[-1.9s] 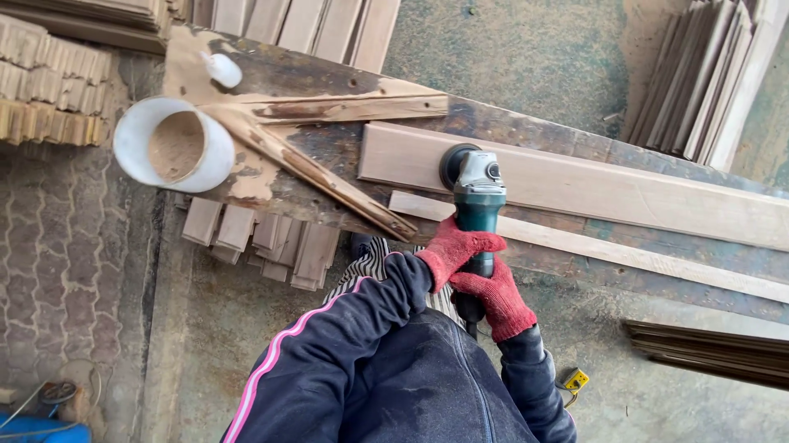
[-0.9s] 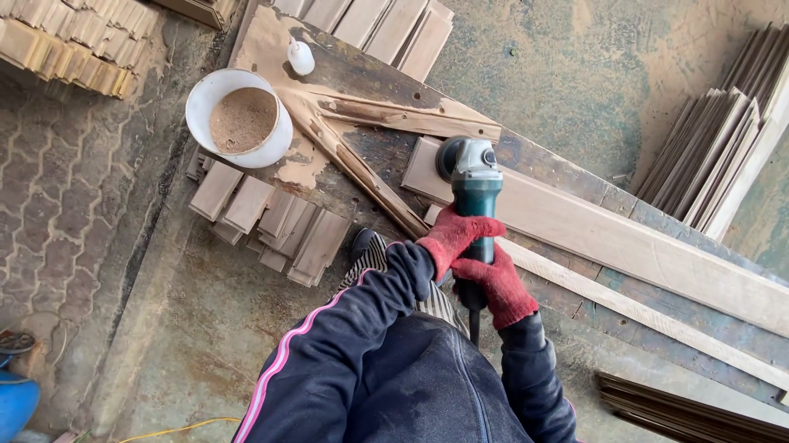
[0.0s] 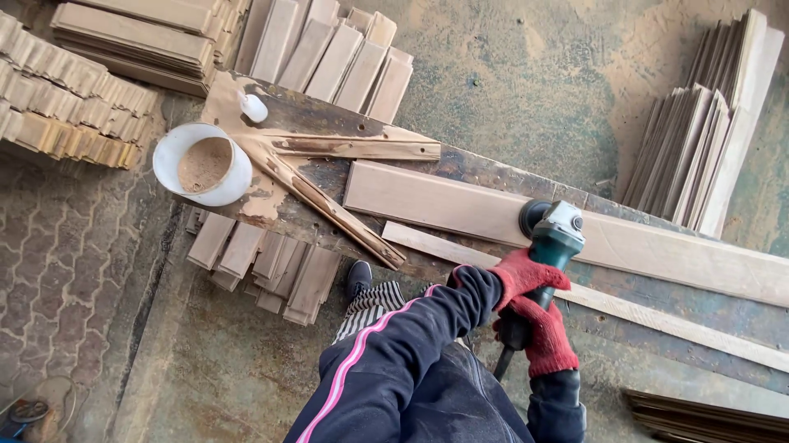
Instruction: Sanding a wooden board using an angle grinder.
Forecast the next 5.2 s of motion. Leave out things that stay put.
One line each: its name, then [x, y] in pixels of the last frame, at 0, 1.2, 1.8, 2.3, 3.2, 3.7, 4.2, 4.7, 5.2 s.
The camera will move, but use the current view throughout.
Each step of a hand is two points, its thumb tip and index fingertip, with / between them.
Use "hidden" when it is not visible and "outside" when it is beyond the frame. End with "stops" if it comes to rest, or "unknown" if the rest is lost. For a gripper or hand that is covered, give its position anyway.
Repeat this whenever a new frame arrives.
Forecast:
teal angle grinder: [546, 261] [450, 221] [518, 255] [383, 220] [556, 256] [502, 243] [416, 239] [531, 267] [465, 246]
left hand: [558, 277]/[546, 260] [472, 235]/[460, 223] [534, 279]/[524, 265] [405, 233]/[390, 229] [576, 279]/[553, 258] [524, 265]/[505, 245] [441, 252]/[423, 244] [550, 289]/[532, 269] [486, 259]/[468, 250]
right hand: [506, 301]/[514, 294] [430, 276]/[443, 266] [492, 303]/[490, 296] [370, 281]/[386, 257] [523, 301]/[531, 291] [473, 296]/[484, 284] [405, 294]/[418, 274] [502, 321]/[512, 307] [454, 305]/[466, 283]

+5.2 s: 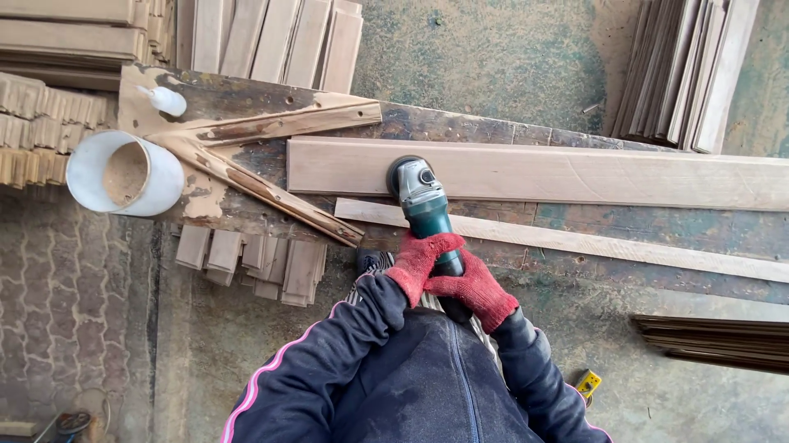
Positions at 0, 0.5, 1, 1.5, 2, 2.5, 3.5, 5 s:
teal angle grinder: [430, 225] [449, 235] [408, 232] [491, 237] [391, 221] [545, 238] [417, 202] [539, 216]
left hand: [456, 236]/[441, 228] [476, 249]/[461, 234] [437, 239]/[413, 234] [514, 257]/[496, 237] [422, 226]/[401, 223] [571, 263]/[549, 239] [444, 207]/[426, 200] [563, 232]/[541, 217]
right hand: [418, 291]/[434, 264] [432, 301]/[446, 279] [399, 296]/[414, 267] [469, 296]/[482, 281] [389, 283]/[403, 254] [504, 284]/[516, 275] [415, 267]/[423, 239] [518, 273]/[526, 260]

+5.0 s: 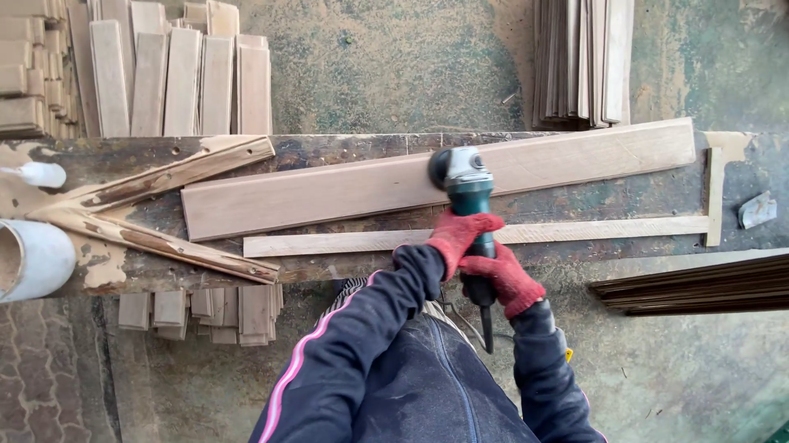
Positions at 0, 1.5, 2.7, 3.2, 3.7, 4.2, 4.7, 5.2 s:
teal angle grinder: [471, 212] [363, 230] [505, 228] [459, 222] [490, 231] [490, 231] [443, 236] [409, 234]
left hand: [494, 224]/[477, 213] [397, 229]/[381, 224] [532, 239]/[511, 221] [485, 230]/[466, 219] [509, 242]/[492, 227] [520, 243]/[500, 228] [476, 246]/[456, 233] [442, 231]/[420, 230]
right hand: [457, 270]/[465, 256] [366, 296]/[377, 266] [480, 289]/[492, 274] [450, 290]/[460, 266] [471, 293]/[482, 277] [475, 293]/[485, 277] [441, 303]/[447, 275] [417, 295]/[422, 267]

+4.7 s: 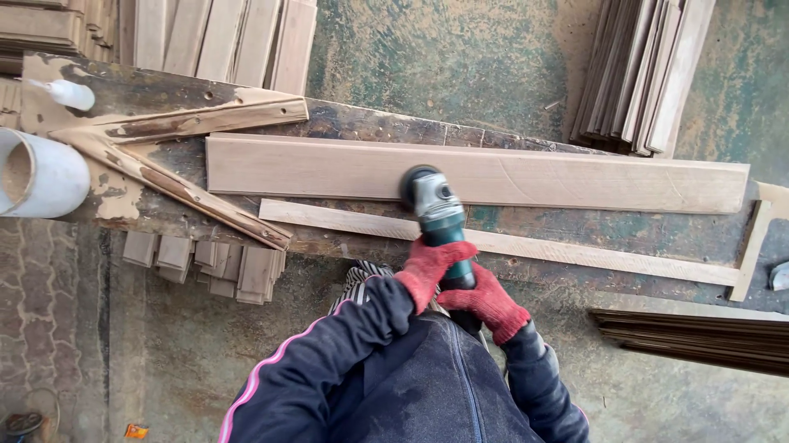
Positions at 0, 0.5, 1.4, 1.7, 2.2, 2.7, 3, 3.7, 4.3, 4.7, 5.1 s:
teal angle grinder: [444, 236] [409, 230] [413, 236] [419, 235] [502, 226] [446, 217] [495, 219] [396, 211] [514, 236] [416, 217] [367, 209]
left hand: [476, 251]/[458, 234] [444, 232]/[422, 227] [447, 247]/[428, 233] [452, 244]/[434, 233] [533, 245]/[513, 224] [472, 219]/[454, 210] [526, 235]/[504, 218] [429, 208]/[411, 203] [541, 251]/[520, 233] [439, 227]/[425, 214] [402, 210]/[388, 203]
right hand: [433, 304]/[443, 276] [409, 294]/[419, 265] [408, 305]/[419, 275] [414, 303]/[423, 274] [471, 288]/[482, 274] [432, 282]/[443, 262] [466, 281]/[476, 264] [393, 271]/[403, 248] [485, 299]/[493, 285] [394, 283]/[407, 262] [355, 270]/[371, 250]

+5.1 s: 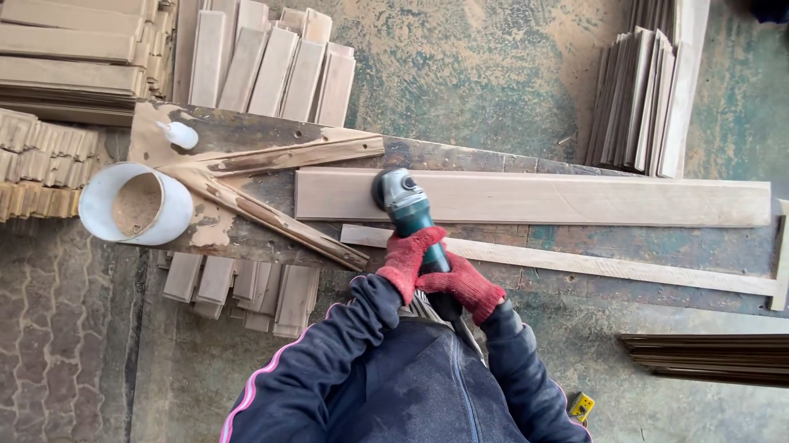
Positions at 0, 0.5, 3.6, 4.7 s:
teal angle grinder: [415, 230] [549, 239] outside hidden
long wide wooden board: [533, 199] [533, 199] [571, 150] [521, 248]
left hand: [448, 230]/[428, 225] [572, 256]/[551, 240] [453, 124]/[444, 112] [448, 239]/[439, 255]
right hand: [412, 287]/[421, 269] [520, 286]/[523, 279] outside outside/[675, 402]

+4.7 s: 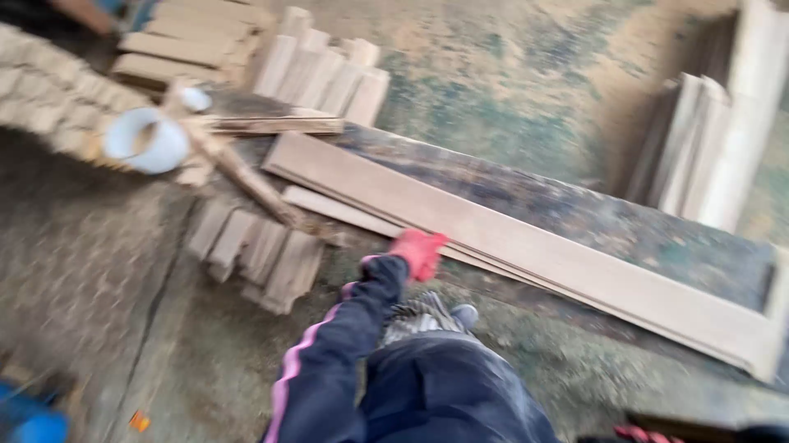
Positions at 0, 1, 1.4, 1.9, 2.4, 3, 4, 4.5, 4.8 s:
teal angle grinder: hidden outside [647, 385] [434, 274] [373, 251] [402, 255] [364, 240] [313, 227] [330, 227]
long wide wooden board: [499, 244] [471, 218] [473, 228] [448, 227] stops
left hand: [445, 239]/[437, 254] [458, 233]/[458, 203] [336, 202]/[309, 190] [306, 217]/[281, 197] [372, 259]/[385, 254] [405, 266]/[414, 256] [379, 253]/[381, 245] [332, 231]/[332, 230] [347, 237]/[350, 234]
right hand: outside/[671, 430] outside/[671, 437] [584, 372]/[578, 339] [410, 300]/[415, 280] [352, 309]/[366, 291] [379, 313]/[393, 302] [333, 294]/[353, 284] [297, 277]/[318, 263] [310, 280]/[331, 269]

